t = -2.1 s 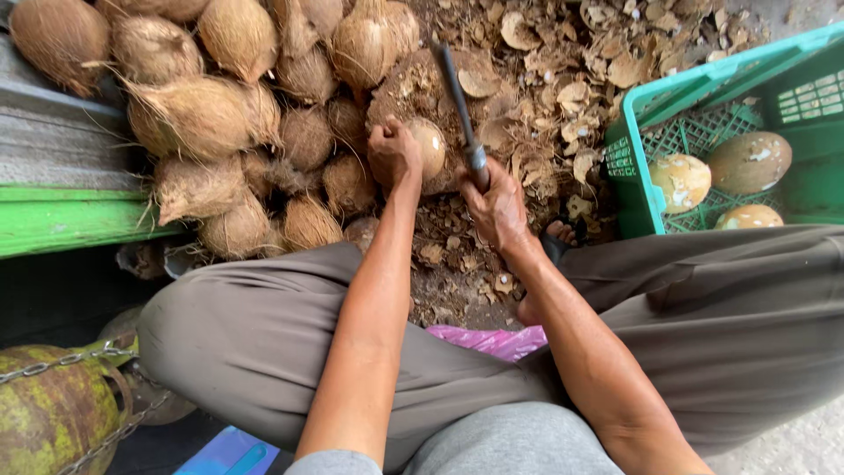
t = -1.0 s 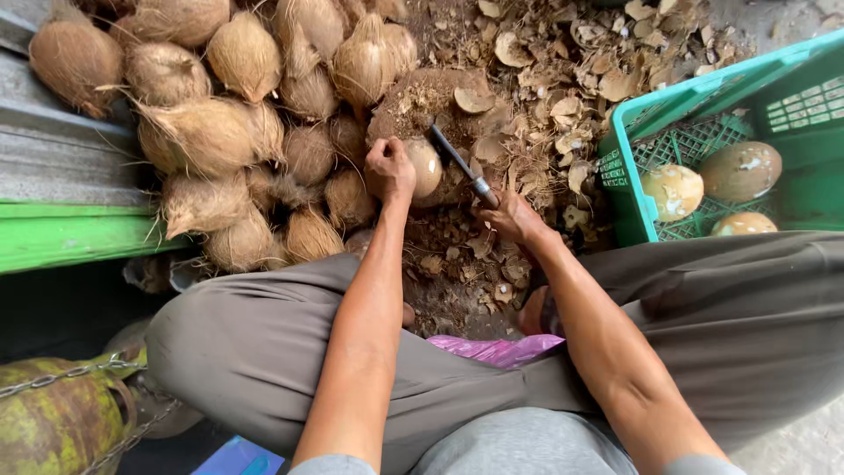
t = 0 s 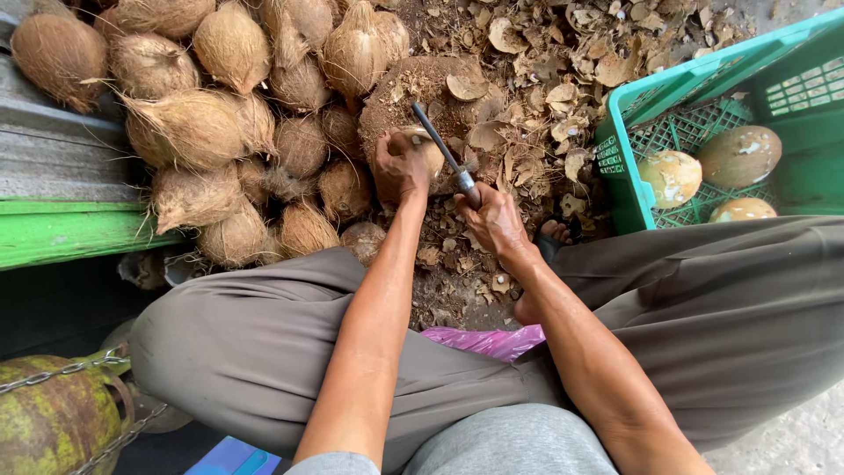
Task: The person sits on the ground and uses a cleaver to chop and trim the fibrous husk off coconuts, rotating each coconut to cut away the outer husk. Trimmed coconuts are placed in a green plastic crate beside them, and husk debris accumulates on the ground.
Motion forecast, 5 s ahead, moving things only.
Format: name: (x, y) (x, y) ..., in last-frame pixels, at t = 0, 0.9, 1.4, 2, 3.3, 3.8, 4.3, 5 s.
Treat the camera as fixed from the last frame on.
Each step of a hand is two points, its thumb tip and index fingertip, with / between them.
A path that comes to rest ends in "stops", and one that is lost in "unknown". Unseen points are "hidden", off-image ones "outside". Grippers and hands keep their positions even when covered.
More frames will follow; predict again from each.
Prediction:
cleaver with dark blade: (446, 154) (457, 143) (459, 157) (459, 159) (454, 156) (438, 151) (456, 156) (473, 183)
smooth peeled coconut: (415, 157) (418, 161) (415, 155) (412, 160) (411, 158) (409, 158) (408, 154) (478, 105)
left hand: (389, 123)/(404, 135) (408, 126)/(407, 135) (403, 135)/(402, 139) (403, 138)/(396, 138) (389, 124)/(398, 147) (396, 119)/(398, 143) (397, 117)/(395, 136) (497, 97)/(472, 90)
right hand: (459, 197)/(471, 215) (468, 197)/(484, 206) (467, 213)/(475, 221) (465, 206)/(481, 215) (462, 203)/(462, 207) (456, 205)/(459, 216) (465, 203)/(483, 211) (450, 195)/(464, 205)

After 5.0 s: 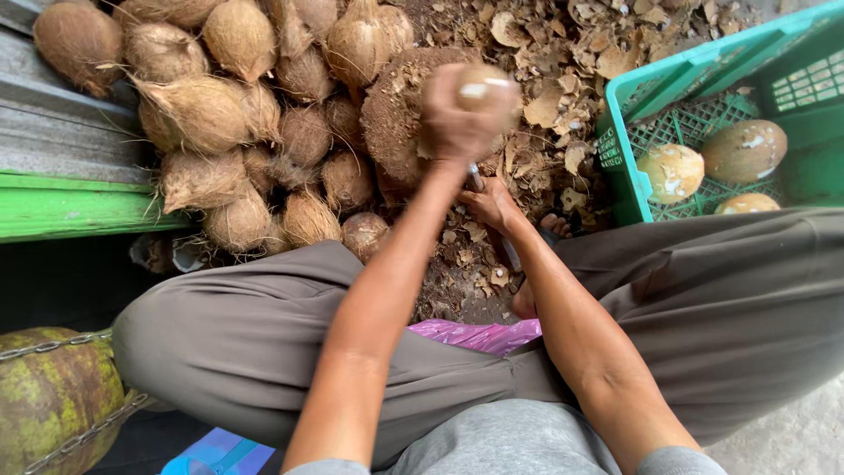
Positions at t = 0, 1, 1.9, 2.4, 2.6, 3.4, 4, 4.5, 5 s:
cleaver with dark blade: (476, 178) (452, 114) (460, 129) (465, 100) (520, 69) (542, 62) (476, 96) (481, 111) (475, 136)
brown husked coconut: (365, 236) (376, 235) (387, 229) (352, 214) (352, 209) (366, 155) (426, 120) (427, 127) (425, 130)
left hand: (499, 90)/(475, 84) (387, 222)/(370, 200) (405, 249)/(385, 190) (385, 209)/(326, 173) (382, 186)/(310, 173) (412, 152)/(345, 105) (438, 127)/(407, 88) (409, 86)/(407, 108) (403, 91)/(407, 119)
right hand: (453, 190)/(467, 200) (454, 168)/(469, 178) (468, 174)/(487, 185) (465, 155)/(474, 165) (497, 119)/(501, 133) (519, 120)/(525, 130) (483, 159)/(487, 158) (477, 167)/(481, 178) (487, 183)/(498, 192)

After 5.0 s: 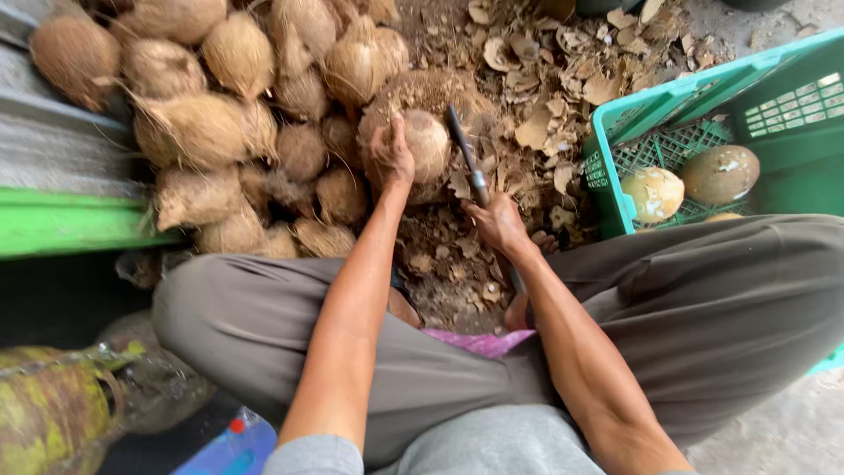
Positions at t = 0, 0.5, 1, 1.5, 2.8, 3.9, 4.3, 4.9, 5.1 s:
cleaver with dark blade: (467, 153) (464, 145) (463, 131) (491, 97) (463, 147) (456, 138) (488, 95) (444, 147) (508, 94)
brown husked coconut: (418, 146) (418, 146) (425, 150) (428, 148) (399, 156) (407, 154) stops
left hand: (396, 108)/(400, 135) (397, 117)/(384, 134) (411, 131)/(401, 148) (409, 122)/(403, 117) (420, 140)/(381, 132) (395, 122)/(384, 132) (384, 114)/(393, 136) stops
right hand: (479, 199)/(489, 207) (467, 199)/(474, 202) (472, 188)/(481, 201) (480, 157)/(488, 173) (468, 199)/(482, 212) (460, 197)/(472, 199) (470, 183)/(474, 194) (450, 194)/(462, 210) (464, 185)/(472, 204)

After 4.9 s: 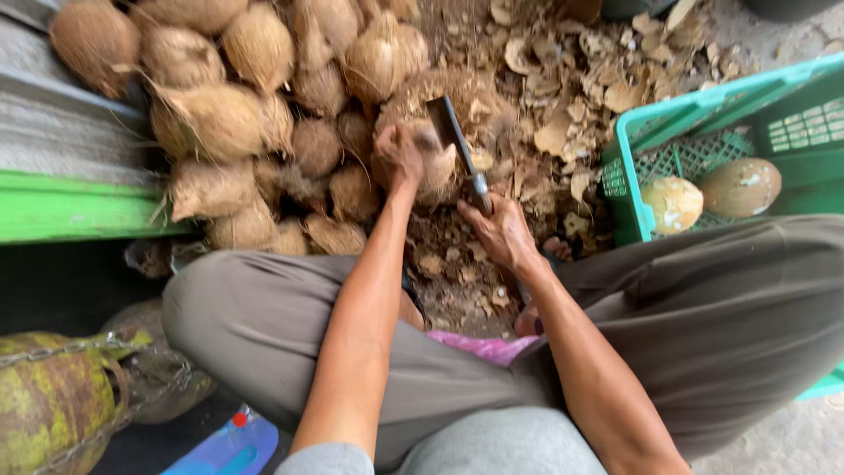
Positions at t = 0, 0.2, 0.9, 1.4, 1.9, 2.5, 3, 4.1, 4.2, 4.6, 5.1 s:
cleaver with dark blade: (459, 148) (528, 96) (456, 127) (444, 137) (481, 127) (465, 150) (469, 132) (474, 152) (476, 152) (473, 161) (509, 95)
left hand: (394, 116)/(408, 136) (398, 118)/(411, 134) (400, 122)/(406, 141) (405, 130)/(413, 145) (408, 136)/(412, 151) (405, 130)/(412, 137) (411, 129)/(412, 138) (407, 133)/(410, 133) (405, 132)/(408, 132) (407, 130)/(397, 145) (397, 107)/(405, 137)
right hand: (463, 196)/(474, 213) (479, 187)/(485, 207) (458, 193)/(467, 210) (462, 198)/(474, 211) (470, 188)/(484, 207) (478, 207)/(487, 214) (469, 190)/(487, 209) (482, 211)/(493, 217) (484, 210)/(496, 220) (482, 208)/(494, 214) (480, 180)/(490, 202)

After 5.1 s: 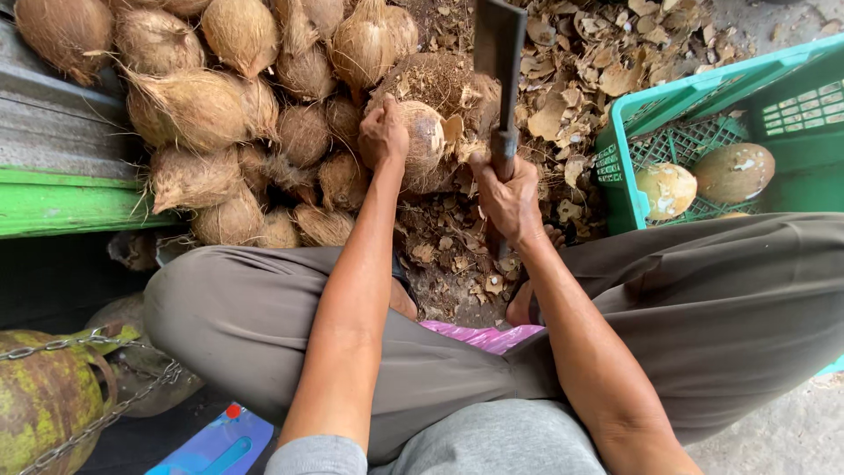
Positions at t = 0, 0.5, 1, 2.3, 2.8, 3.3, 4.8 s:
cleaver with dark blade: (501, 79) (498, 99) (445, 134) (457, 139) (489, 105) (532, 79) (482, 114)
left hand: (387, 93)/(396, 124) (388, 99)/(401, 119) (382, 100)/(396, 126) (381, 106)/(385, 123) (388, 110)/(397, 129) (385, 105)/(392, 115) (397, 104)/(395, 122)
right hand: (473, 167)/(482, 190) (456, 169)/(466, 193) (456, 174)/(464, 195) (463, 200)/(476, 210) (472, 178)/(483, 195) (474, 170)/(484, 196) (462, 185)/(469, 204)

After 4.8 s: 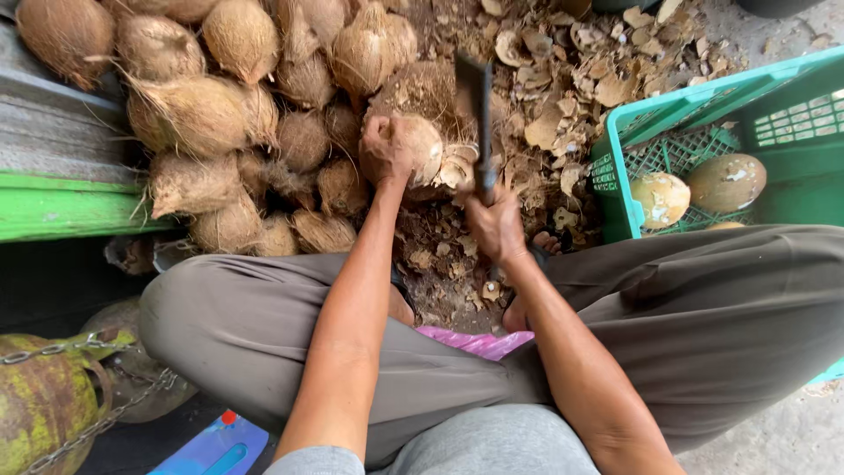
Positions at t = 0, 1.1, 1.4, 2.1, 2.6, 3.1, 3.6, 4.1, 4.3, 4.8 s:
cleaver with dark blade: (480, 121) (450, 115) (444, 122) (488, 109) (500, 103) (448, 146) (441, 123) (470, 133) (485, 115) (501, 89)
left hand: (396, 110)/(394, 128) (389, 109)/(386, 127) (394, 120)/(389, 135) (394, 119)/(392, 133) (393, 117)/(391, 130) (396, 113)/(392, 132) (394, 112)/(389, 129) (412, 124)/(386, 129) (413, 122)/(394, 113) (398, 113)/(397, 124)
right hand: (460, 191)/(467, 210) (450, 181)/(460, 203) (455, 183)/(466, 204) (470, 198)/(480, 184) (471, 195)/(478, 190) (453, 203)/(459, 214) (448, 193)/(461, 209) (471, 200)/(476, 206) (475, 189)/(488, 204) (470, 187)/(478, 203)

